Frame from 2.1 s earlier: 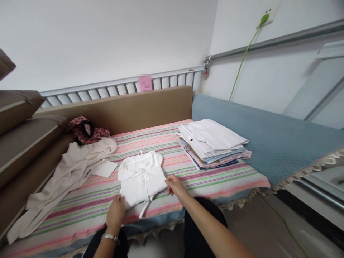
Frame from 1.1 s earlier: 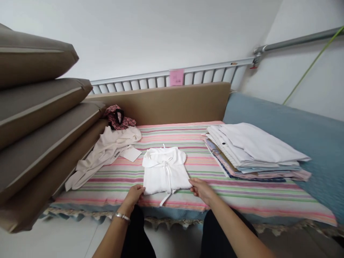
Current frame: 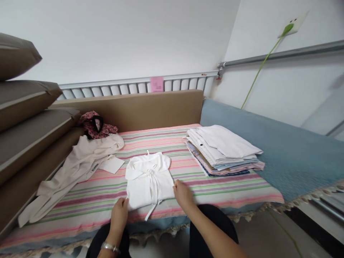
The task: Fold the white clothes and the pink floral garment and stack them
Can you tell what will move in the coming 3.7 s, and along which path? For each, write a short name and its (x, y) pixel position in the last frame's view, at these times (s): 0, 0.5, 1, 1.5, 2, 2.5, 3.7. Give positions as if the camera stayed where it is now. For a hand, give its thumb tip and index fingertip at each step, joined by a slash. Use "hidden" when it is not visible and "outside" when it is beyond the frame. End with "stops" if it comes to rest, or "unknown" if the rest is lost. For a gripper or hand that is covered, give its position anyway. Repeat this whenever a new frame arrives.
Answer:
white garment with tie strings: (149, 181) (148, 177) (148, 177) (150, 178) (151, 174) (149, 170) (149, 174)
left hand: (127, 198)/(128, 204) (152, 195)/(153, 183) (156, 195)/(157, 182) (132, 161)/(133, 158) (137, 162)/(138, 158) (136, 158)/(134, 161) (131, 157)/(130, 154)
right hand: (175, 186)/(175, 189) (160, 189)/(157, 178) (158, 190)/(156, 178) (161, 157)/(160, 154) (159, 156)/(157, 156) (160, 154)/(160, 155) (156, 153)/(157, 151)

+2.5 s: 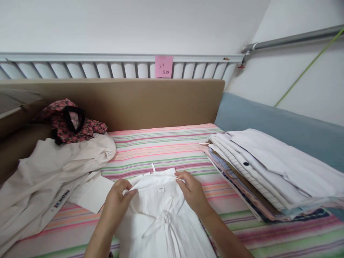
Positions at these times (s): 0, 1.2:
left hand: (135, 188)/(132, 192) (127, 182)/(124, 175)
right hand: (178, 179)/(177, 181) (168, 174)/(168, 168)

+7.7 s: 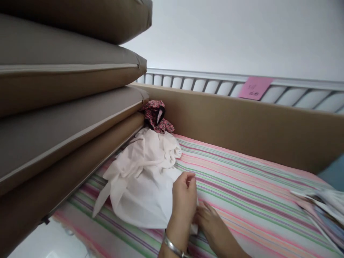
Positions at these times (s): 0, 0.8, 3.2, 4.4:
white long-sleeved shirt with tag: (148, 192) (207, 223) (231, 235) outside
left hand: (194, 178)/(197, 176) (193, 198)/(187, 184) (172, 178)/(167, 169) (161, 243)/(166, 238)
right hand: (204, 227)/(197, 227) (288, 235)/(278, 229) unknown

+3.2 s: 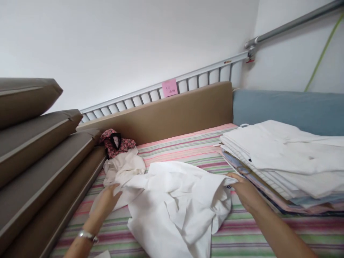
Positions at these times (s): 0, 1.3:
left hand: (120, 191)/(119, 186) (122, 244)/(129, 238)

